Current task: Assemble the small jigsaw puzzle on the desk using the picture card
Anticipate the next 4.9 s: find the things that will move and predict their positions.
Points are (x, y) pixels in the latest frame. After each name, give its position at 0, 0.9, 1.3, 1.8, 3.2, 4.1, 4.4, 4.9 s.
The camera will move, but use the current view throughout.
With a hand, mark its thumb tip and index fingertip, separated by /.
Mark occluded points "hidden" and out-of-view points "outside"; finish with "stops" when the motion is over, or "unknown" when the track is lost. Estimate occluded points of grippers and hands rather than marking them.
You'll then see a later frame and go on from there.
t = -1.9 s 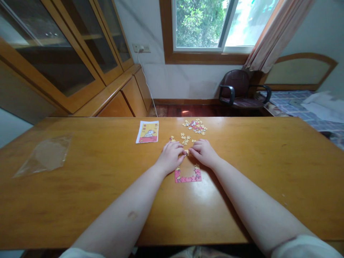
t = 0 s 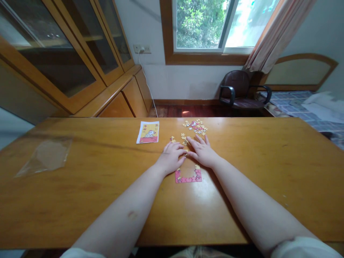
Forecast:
right hand: (187, 152)/(187, 138) (191, 151)/(191, 152) (188, 155)/(191, 153) (188, 159)/(189, 158) (189, 161)/(190, 158) (189, 156)/(188, 157) (201, 144)/(199, 144) (201, 149)/(200, 149)

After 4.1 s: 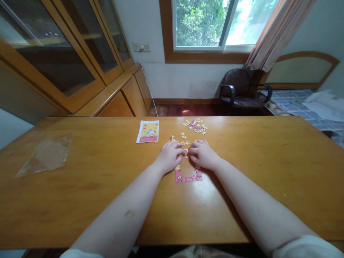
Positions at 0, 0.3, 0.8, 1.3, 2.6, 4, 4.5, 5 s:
yellow and red puzzle corner section: (186, 151) (187, 152) (189, 152) (192, 151) (196, 148) (196, 147) (195, 149) (189, 148)
yellow edge puzzle piece: hidden (183, 143) (183, 143) (183, 143) (183, 143) (183, 143) (184, 149) (185, 154)
left hand: (181, 155)/(186, 155) (182, 155)/(187, 155) (187, 160)/(191, 156) (189, 161)/(192, 155) (171, 154)/(178, 148) (185, 156)/(185, 144) (186, 160)/(186, 155) (182, 155)/(182, 154)
right hand: (189, 155)/(189, 156) (201, 143)/(199, 143) (202, 148)/(200, 148) (195, 151)/(194, 147) (201, 180)/(197, 162) (195, 148)/(194, 148) (198, 152)/(195, 148) (191, 153)/(189, 152)

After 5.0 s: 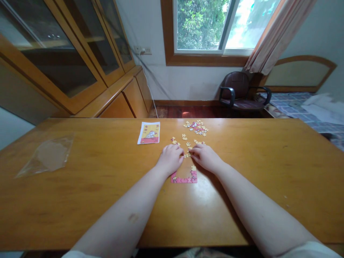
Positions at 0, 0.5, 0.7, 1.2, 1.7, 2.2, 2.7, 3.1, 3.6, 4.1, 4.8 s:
left hand: (183, 156)/(183, 156) (187, 160)/(187, 160) (186, 161)/(185, 161) (185, 156)/(186, 155) (187, 158)/(188, 158) (187, 157)/(187, 157) (185, 158)/(189, 156) (186, 159)/(190, 159) (186, 159)/(190, 159) (188, 161)/(194, 159) (189, 161)/(194, 159)
right hand: (192, 154)/(189, 154) (191, 160)/(191, 161) (191, 160)/(191, 161) (191, 158)/(189, 155) (190, 159)/(189, 160) (191, 160)/(189, 160) (194, 159)/(193, 161) (193, 160)/(191, 161) (196, 154)/(195, 154) (209, 141)/(207, 141) (194, 156)/(191, 153)

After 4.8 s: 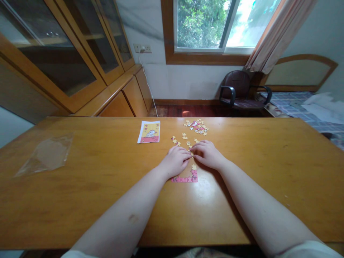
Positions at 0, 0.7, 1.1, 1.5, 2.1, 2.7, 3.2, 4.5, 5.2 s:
yellow puzzle piece with red spot: (173, 138) (173, 138) (173, 138) (170, 140) (166, 143) (169, 144) (169, 146) (188, 155) (193, 160)
left hand: (189, 160)/(194, 159) (172, 147)/(172, 139) (171, 146)/(170, 138) (169, 146)/(170, 140) (165, 145)/(165, 144) (165, 146)/(166, 147) (166, 147)/(167, 147) (185, 157)/(186, 157) (190, 162)/(188, 156)
right hand: (194, 155)/(191, 152) (193, 154)/(191, 152) (194, 152)/(192, 150) (194, 151)/(192, 150) (194, 151)/(192, 150) (194, 151)/(192, 150) (194, 151)/(192, 150) (191, 157)/(189, 156) (196, 159)/(198, 161)

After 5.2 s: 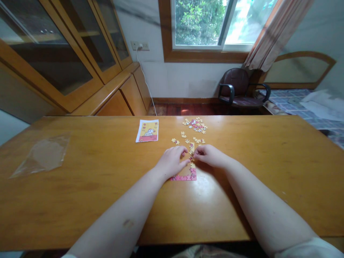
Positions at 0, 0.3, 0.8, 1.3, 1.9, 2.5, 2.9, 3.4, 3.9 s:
left hand: (189, 160)/(187, 154) (192, 168)/(189, 158) (191, 169)/(189, 162) (191, 169)/(190, 164) (192, 169)/(190, 163) (192, 168)/(190, 162) (192, 168)/(190, 161) (193, 172)/(191, 162) (196, 180)/(194, 162)
right hand: (194, 157)/(196, 159) (195, 160)/(196, 162) (195, 160)/(196, 162) (196, 161)/(195, 162) (193, 153)/(191, 146) (192, 155)/(189, 149) (194, 150)/(191, 146) (202, 139)/(200, 139) (205, 136)/(204, 137)

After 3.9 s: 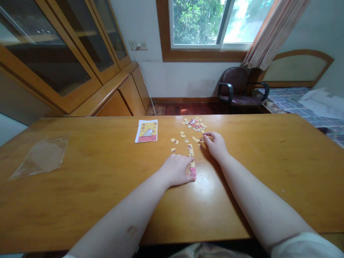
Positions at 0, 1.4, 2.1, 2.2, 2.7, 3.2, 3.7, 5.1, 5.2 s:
yellow knobbed puzzle piece: (173, 140) (173, 140) (169, 144) (170, 144) (168, 146) (167, 150) (169, 153) (191, 157) (191, 157)
left hand: (196, 179)/(194, 162) (169, 145)/(170, 140) (169, 145)/(168, 144) (166, 145)/(168, 144) (167, 147)/(167, 145) (166, 150)/(166, 149) (168, 152)/(168, 152) (191, 164)/(190, 151) (192, 165)/(190, 151)
right hand: (205, 136)/(203, 136) (201, 139)/(199, 138) (200, 139)/(198, 140) (200, 139)/(198, 140) (200, 139)/(198, 140) (199, 139)/(198, 141) (200, 140)/(198, 141) (196, 159)/(195, 158) (196, 159)/(195, 158)

